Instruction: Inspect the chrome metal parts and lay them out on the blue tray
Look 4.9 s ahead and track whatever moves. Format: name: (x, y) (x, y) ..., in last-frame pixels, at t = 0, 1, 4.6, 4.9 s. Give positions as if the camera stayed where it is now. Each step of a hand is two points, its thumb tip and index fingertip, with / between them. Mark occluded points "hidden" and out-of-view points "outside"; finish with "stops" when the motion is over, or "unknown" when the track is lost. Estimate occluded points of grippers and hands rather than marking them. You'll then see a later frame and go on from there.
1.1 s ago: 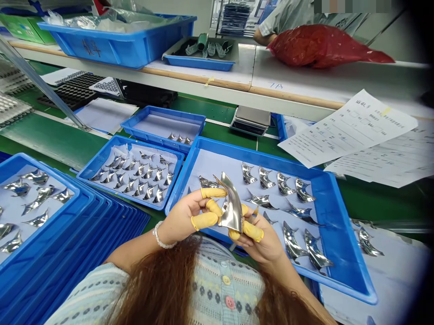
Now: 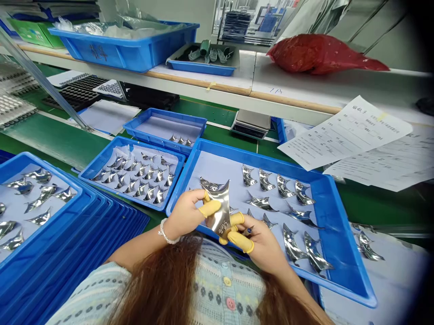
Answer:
blue tray of chrome parts: (271, 213) (271, 213) (271, 223) (200, 231)
right hand: (225, 233)/(224, 234) (235, 236)/(227, 222) unknown

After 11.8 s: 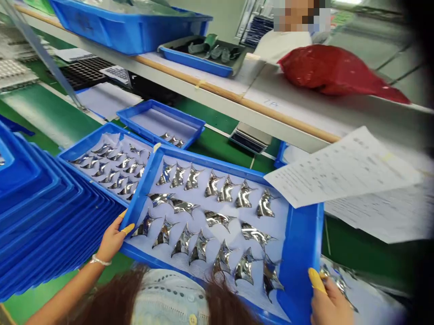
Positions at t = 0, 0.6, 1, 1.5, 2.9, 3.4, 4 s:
blue tray of chrome parts with taped corner: (217, 226) (224, 230) (217, 232) (215, 237) (170, 257) stops
curved chrome metal part: (227, 190) (229, 188) (221, 187) (222, 199) (178, 190) (136, 197) (148, 207)
curved chrome metal part: (193, 178) (192, 173) (185, 173) (194, 185) hidden hidden (194, 183)
left hand: (135, 223)/(131, 209) (132, 218)/(125, 201) (122, 221)/(116, 204) (138, 218)/(136, 202) (145, 200)/(159, 195) (121, 194)/(133, 204) (110, 204)/(133, 213)
right hand: (309, 277)/(308, 277) (323, 292)/(316, 285) (308, 280)/(302, 276) (292, 273)/(288, 273) (184, 200)/(186, 205) (144, 241)/(136, 228) (140, 251)/(146, 241)

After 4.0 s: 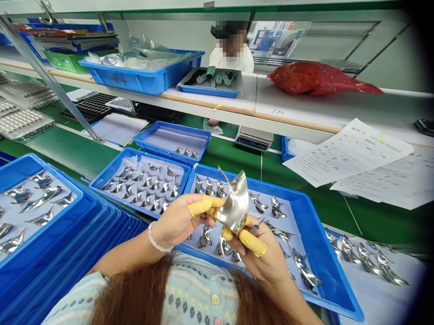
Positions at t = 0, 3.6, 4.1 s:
blue tray of chrome parts with taped corner: (264, 237) (264, 237) (292, 222)
right hand: (242, 234)/(233, 232) (252, 243)/(247, 235) (344, 274)/(337, 276)

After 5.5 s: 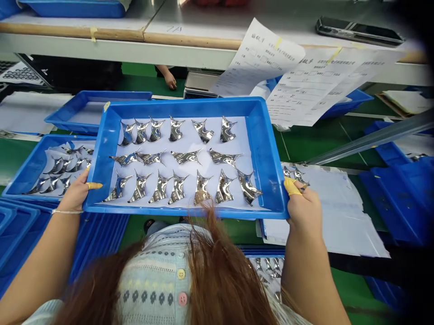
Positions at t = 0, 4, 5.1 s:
blue tray of chrome parts with taped corner: (184, 160) (189, 176) (184, 163)
curved chrome metal part: (155, 131) (170, 148) (158, 127)
right hand: (282, 180)/(278, 179) (259, 190)/(263, 186) (268, 184)/(270, 181)

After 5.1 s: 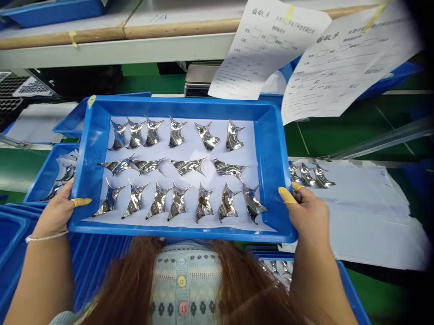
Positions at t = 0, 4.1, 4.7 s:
blue tray of chrome parts with taped corner: (182, 169) (183, 188) (183, 188)
curved chrome metal part: (153, 132) (145, 149) (73, 188)
left hand: (98, 198)/(88, 176) (133, 155)/(140, 151) (28, 197)/(74, 201)
right hand: (281, 190)/(284, 185) (220, 173)/(222, 169) (68, 213)/(76, 218)

